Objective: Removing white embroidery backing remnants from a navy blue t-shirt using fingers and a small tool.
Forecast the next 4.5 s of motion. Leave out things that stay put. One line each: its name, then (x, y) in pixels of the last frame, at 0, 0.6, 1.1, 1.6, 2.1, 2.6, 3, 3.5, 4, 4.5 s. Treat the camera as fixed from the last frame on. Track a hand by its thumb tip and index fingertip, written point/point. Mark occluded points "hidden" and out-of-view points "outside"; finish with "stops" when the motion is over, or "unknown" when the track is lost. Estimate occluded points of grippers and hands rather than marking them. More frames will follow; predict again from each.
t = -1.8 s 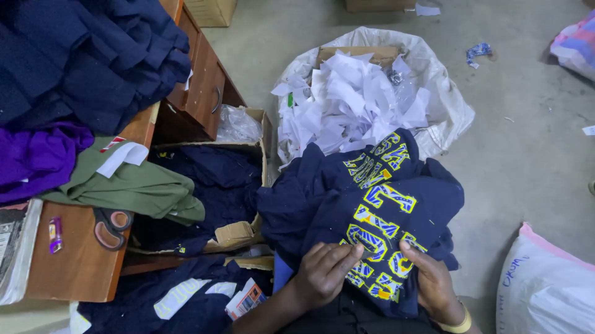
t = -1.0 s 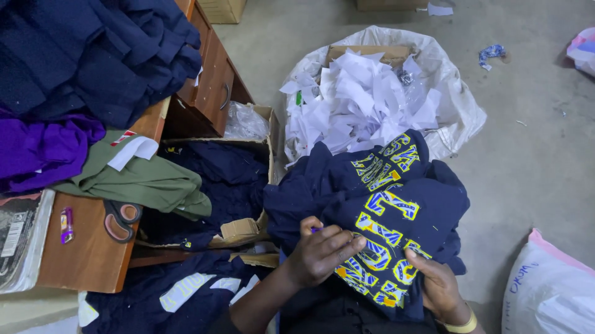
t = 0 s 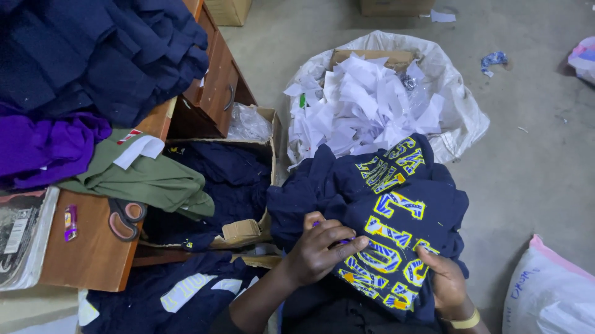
small purple thread snips: (342, 240) (344, 242) (339, 241) (341, 242) (350, 247) (355, 246) (355, 245) (355, 244) (374, 257) (378, 260)
left hand: (351, 245)/(365, 241) (352, 246)/(364, 236) (342, 244)/(360, 239) (350, 243)/(364, 238) (356, 249)/(371, 243) (360, 247)/(376, 243) (360, 248)/(376, 244) (364, 251)/(365, 234) (384, 259)/(374, 241) (386, 263)/(379, 246)
right hand: (417, 247)/(399, 231) (399, 254)/(400, 226) (392, 262)/(392, 228) (395, 269)/(391, 237) (410, 255)/(399, 227) (409, 260)/(404, 225) (410, 259)/(403, 226) (439, 266)/(407, 231) (419, 246)/(405, 227) (420, 256)/(419, 227)

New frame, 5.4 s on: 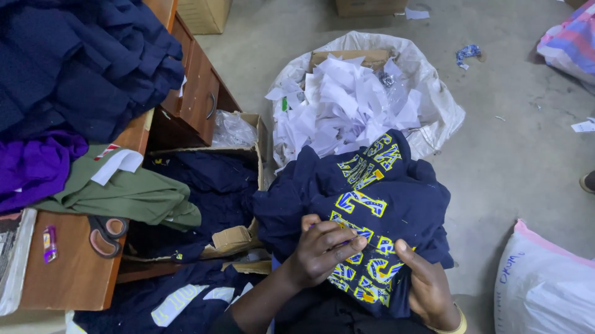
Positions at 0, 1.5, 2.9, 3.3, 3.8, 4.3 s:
navy t-shirt with yellow-edged lettering: (364, 234) (366, 228) (365, 229) (371, 227) (372, 218) (369, 225)
small purple thread snips: (344, 244) (353, 250) (339, 242) (311, 224) (301, 242) (319, 244)
left hand: (344, 248)/(363, 241) (365, 249)/(367, 241) (350, 249)/(350, 229) (332, 224)/(325, 230) (320, 228)/(314, 243) (332, 228)/(324, 239)
right hand: (398, 238)/(384, 213) (398, 242)/(393, 225) (403, 247)/(390, 224) (403, 238)/(396, 213) (418, 275)/(419, 246) (388, 260)/(373, 234)

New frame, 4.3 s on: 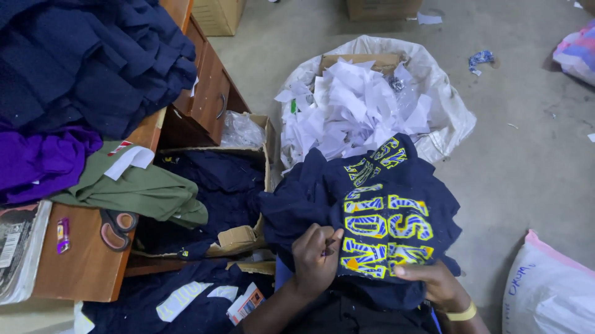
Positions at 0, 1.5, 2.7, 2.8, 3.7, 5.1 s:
small purple thread snips: (325, 248) (328, 258) (337, 260) (336, 260) (334, 258) (340, 260)
left hand: (339, 232)/(331, 242) (341, 260)/(341, 246) (342, 263)/(346, 246) (344, 261)/(349, 248) (337, 258)/(348, 252) (348, 261)/(354, 252)
right hand: (395, 267)/(380, 240) (406, 332)/(394, 262) (413, 271)/(408, 259) (409, 259)/(397, 242) (401, 251)/(384, 236) (402, 247)/(388, 236)

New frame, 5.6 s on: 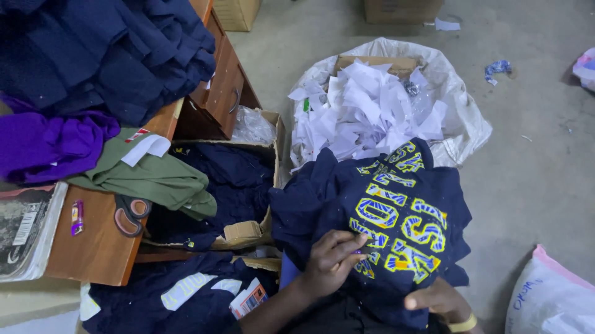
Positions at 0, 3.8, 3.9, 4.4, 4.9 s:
left hand: (365, 252)/(363, 236) (347, 254)/(358, 245) (347, 254)/(359, 249) (353, 254)/(362, 245) (352, 254)/(367, 251)
right hand: (406, 300)/(388, 257) outside/(405, 299) (427, 320)/(405, 284) (424, 276)/(417, 261) (426, 269)/(413, 245)

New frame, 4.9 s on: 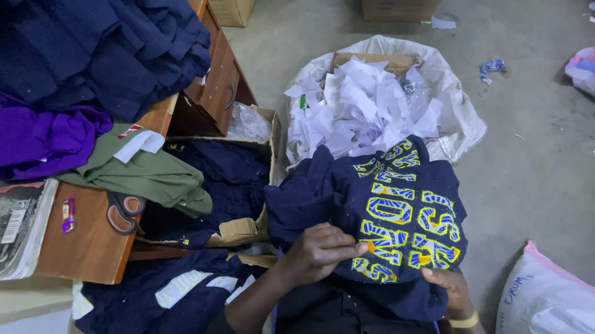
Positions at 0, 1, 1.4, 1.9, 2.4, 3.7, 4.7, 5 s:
small purple thread snips: (351, 253) (350, 245) (356, 267) (353, 262) (354, 254) (341, 230) (352, 254) (353, 252)
left hand: (351, 250)/(367, 247) (359, 247)/(365, 239) (360, 269)/(360, 250) (361, 259)/(363, 248) (359, 256)/(354, 239) (353, 235)/(348, 210) (365, 252)/(355, 234) (365, 250)/(356, 235)
right hand: (423, 265)/(411, 240) (416, 252)/(400, 235) (424, 246)/(412, 228) (429, 248)/(423, 232) (438, 259)/(424, 246) (402, 263)/(391, 246) (420, 257)/(414, 230) (421, 260)/(423, 230)

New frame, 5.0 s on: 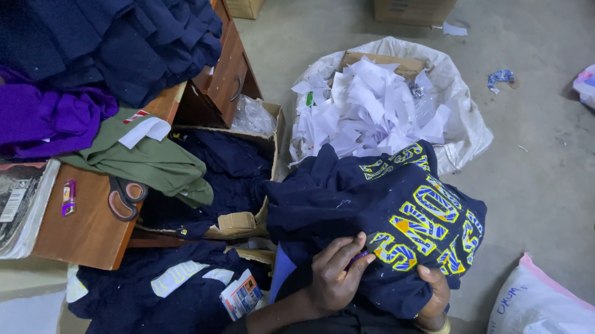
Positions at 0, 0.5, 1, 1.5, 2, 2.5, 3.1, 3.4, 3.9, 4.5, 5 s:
small purple thread snips: (359, 254) (363, 251) (365, 252) (354, 247) (357, 251) (360, 250) (363, 251) (367, 251) (372, 258) (370, 256) (370, 264)
left hand: (371, 253)/(363, 237) (370, 252)/(361, 236) (373, 252)/(366, 236) (361, 251)/(363, 240) (358, 252)/(370, 244) (362, 252)/(372, 247) (366, 253)/(375, 248) (368, 254)/(374, 243) (373, 260)/(377, 249) (372, 257)/(375, 248) (379, 266)/(373, 248)
right hand: (423, 266)/(427, 237) (427, 265)/(429, 239) (428, 267)/(431, 238) (434, 256)/(430, 235) (426, 251)/(418, 233) (423, 251)/(414, 233) (424, 247)/(418, 231) (423, 249)/(415, 230) (421, 260)/(417, 246) (419, 272)/(419, 257) (405, 278)/(412, 263)

